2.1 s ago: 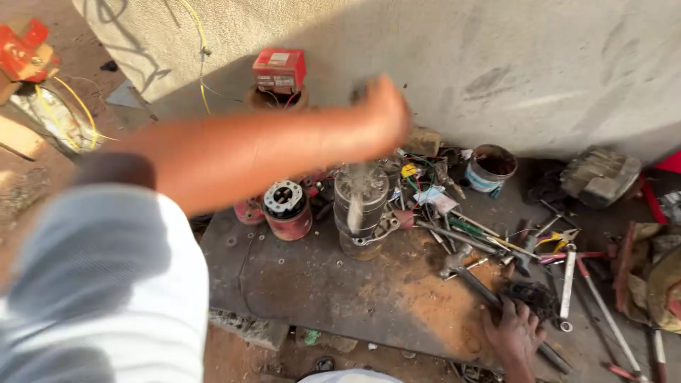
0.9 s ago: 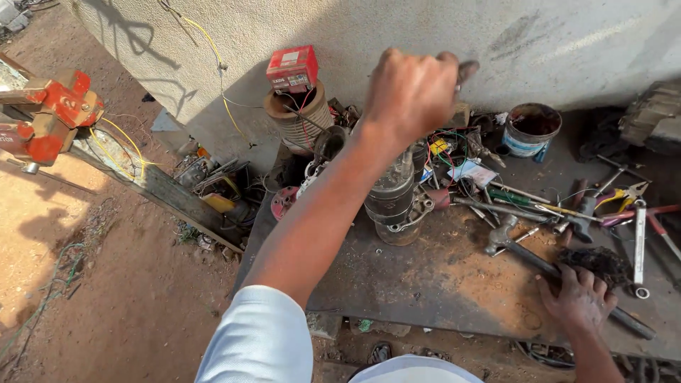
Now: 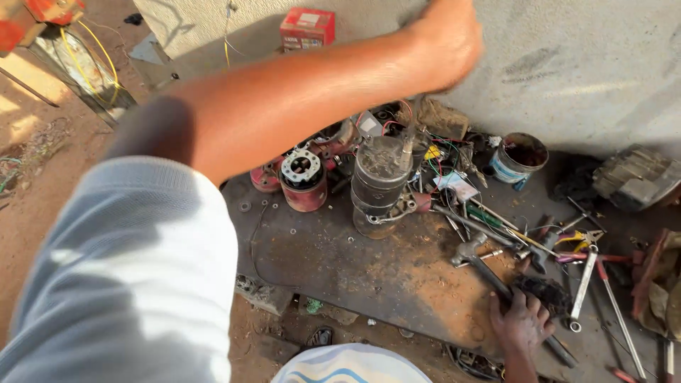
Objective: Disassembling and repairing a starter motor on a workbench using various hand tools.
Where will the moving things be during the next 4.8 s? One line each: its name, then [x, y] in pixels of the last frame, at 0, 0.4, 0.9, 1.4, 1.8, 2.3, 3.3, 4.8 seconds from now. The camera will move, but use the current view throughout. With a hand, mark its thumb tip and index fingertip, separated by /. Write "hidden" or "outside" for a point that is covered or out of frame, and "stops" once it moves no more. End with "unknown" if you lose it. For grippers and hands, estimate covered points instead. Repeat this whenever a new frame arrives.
T-handle socket wrench: [412, 112] [406, 123] [393, 124] [380, 150] [382, 139] [381, 135] [380, 123] [382, 118]
left hand: [363, 59]/[438, 68] [439, 62]/[469, 100] [412, 47]/[431, 60] [395, 73]/[369, 112] [381, 61]/[375, 101] [358, 55]/[371, 91] [392, 93]/[402, 91] [420, 112]/[433, 131]

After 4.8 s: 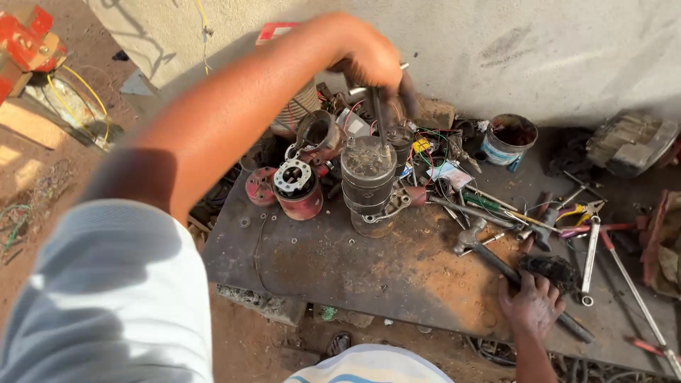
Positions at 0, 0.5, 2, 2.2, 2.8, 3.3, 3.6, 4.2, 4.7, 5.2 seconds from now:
T-handle socket wrench: [378, 112] [409, 113] [393, 134] [393, 132] [389, 140] [388, 117] [381, 123] [385, 122] hidden hidden
grey metal starter motor: [370, 186] [370, 186] [373, 210] [370, 211] [372, 209] [380, 188] [382, 173] [398, 172] hidden hidden
left hand: [415, 103]/[430, 121] [449, 77]/[466, 90] [417, 187]/[399, 132] [412, 209]/[395, 140] [417, 205]/[389, 139] [407, 184]/[387, 142] [411, 189]/[363, 137] [402, 201]/[402, 162] [402, 177]/[406, 155] [404, 179]/[405, 159]
right hand: [502, 283]/[526, 275] [499, 279]/[523, 273] [435, 88]/[406, 104] [432, 93]/[410, 88] [383, 114]/[389, 116] [394, 97]/[393, 90] [435, 108]/[400, 111] [386, 123]/[367, 106] [372, 140]/[339, 138] [436, 137]/[399, 133]

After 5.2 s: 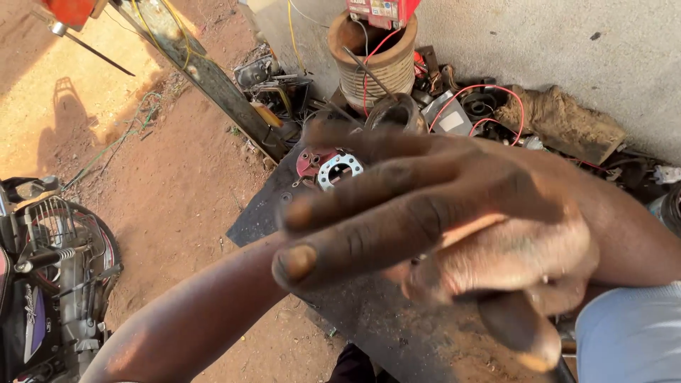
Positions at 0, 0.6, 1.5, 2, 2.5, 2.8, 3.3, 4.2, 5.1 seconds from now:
T-handle socket wrench: hidden hidden [454, 263] [432, 184] [446, 191] [442, 183] [436, 169] [449, 139] [429, 185]
grey metal starter motor: hidden hidden [427, 277] [415, 265] [378, 296] [378, 292] [439, 245] [436, 243] [432, 249]
left hand: [447, 266]/[463, 233] [473, 288]/[486, 250] [463, 316]/[493, 201] [455, 251]/[455, 151] [425, 243]/[408, 143] [525, 229]/outside [442, 3]/[522, 76] [541, 140]/[588, 155] [589, 106]/[675, 66]
right hand: [480, 358]/[401, 300] outside/[449, 286] [645, 270]/[485, 244] [676, 23]/[513, 131] [537, 15]/outside [427, 149]/[465, 54] [538, 187]/[534, 186] [546, 198]/[536, 198] [550, 207]/[530, 200]

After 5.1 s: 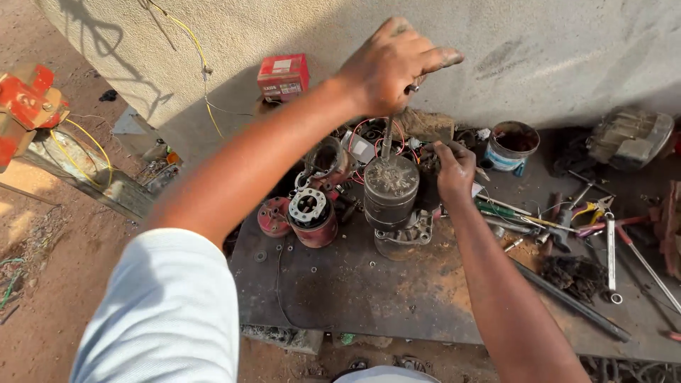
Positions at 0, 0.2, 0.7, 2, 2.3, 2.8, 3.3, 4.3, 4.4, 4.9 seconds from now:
T-handle socket wrench: [388, 128] [380, 121] [386, 135] [392, 139] [383, 119] [382, 112] [382, 121] [395, 112] [397, 112] [401, 131]
grey metal starter motor: [395, 205] [396, 208] [396, 208] [402, 209] [395, 209] [393, 208] [388, 201] [404, 192] [404, 190] [406, 196]
left hand: [431, 61]/[446, 47] [433, 57]/[443, 61] [427, 51]/[425, 42] [417, 76]/[445, 80] [415, 83]/[413, 116] [364, 39]/[392, 90] [399, 49]/[391, 84] [422, 206]/[387, 112] [421, 204]/[387, 114] [411, 200]/[386, 118]
right hand: [439, 144]/[429, 147] [438, 146]/[428, 148] [442, 145]/[433, 147] [447, 147]/[436, 149] [442, 149]/[438, 149] [440, 153]/[430, 155] [434, 144]/[425, 146] [417, 103]/[383, 95] [405, 97]/[388, 88] [380, 93]/[404, 88]

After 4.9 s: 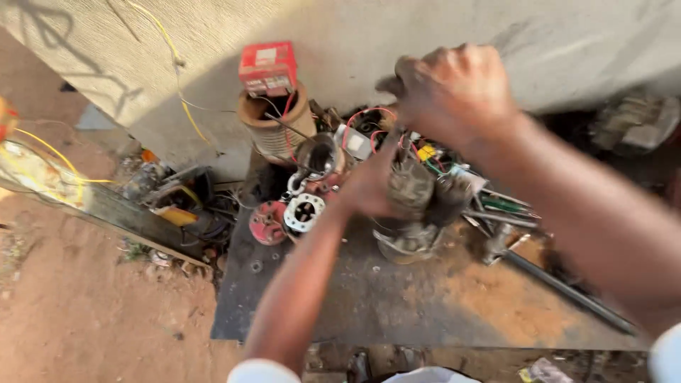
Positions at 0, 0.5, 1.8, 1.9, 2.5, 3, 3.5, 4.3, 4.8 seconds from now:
T-handle socket wrench: [408, 140] [441, 118] hidden hidden [476, 134] [458, 162] [449, 177] [453, 188] [471, 190]
grey metal starter motor: [412, 207] [406, 194] [415, 230] [416, 224] [426, 218] [420, 236] [419, 205] [421, 223] [435, 217]
left hand: [417, 211]/[388, 119] [464, 228]/[379, 157] [438, 236]/[421, 184] [425, 238]/[407, 174] [431, 244]/[455, 169] [433, 226]/[430, 193] [445, 221]/[405, 164] [443, 242]/[416, 167] [459, 245]/[416, 178]
right hand: [382, 97]/[411, 89] [427, 108]/[424, 88] [431, 150]/[447, 132] [430, 148]/[424, 120] [583, 107]/[448, 127] [473, 187]/[478, 173] [541, 190]/[538, 171] [472, 161]/[471, 150] [490, 182]/[501, 163]

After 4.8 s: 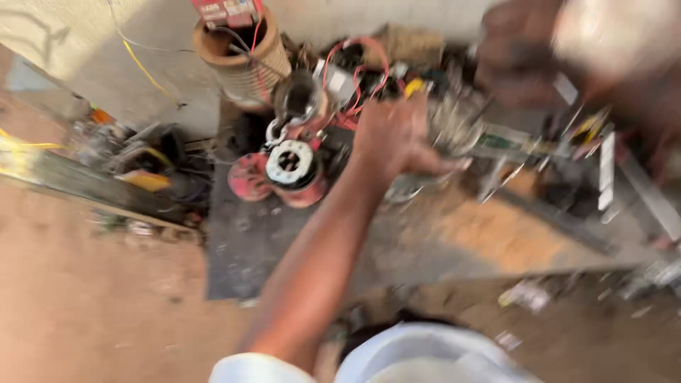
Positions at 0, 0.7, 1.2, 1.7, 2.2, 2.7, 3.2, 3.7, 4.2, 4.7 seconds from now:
T-handle socket wrench: [481, 112] [462, 27] [460, 34] [464, 48] outside [458, 93] [489, 72] [536, 69] [567, 212] [541, 212]
grey metal starter motor: [436, 149] [420, 145] [419, 148] [412, 155] [424, 174] [425, 168] [432, 165] [428, 169] [422, 162] [426, 145]
left hand: [465, 175]/[411, 108] [451, 162]/[414, 65] [443, 166]/[424, 76] [429, 180]/[426, 84] [429, 182]/[439, 98] [439, 193]/[421, 114] [443, 196]/[433, 111] [403, 164]/[371, 94] [427, 171]/[386, 122] [321, 214]/[310, 205]
right hand: [503, 100]/[516, 75] outside outside outside/[484, 38] [481, 61]/[457, 58] [495, 55]/[485, 35] [472, 40]/[502, 18] outside [512, 214]/[503, 196] [538, 227]/[540, 207]

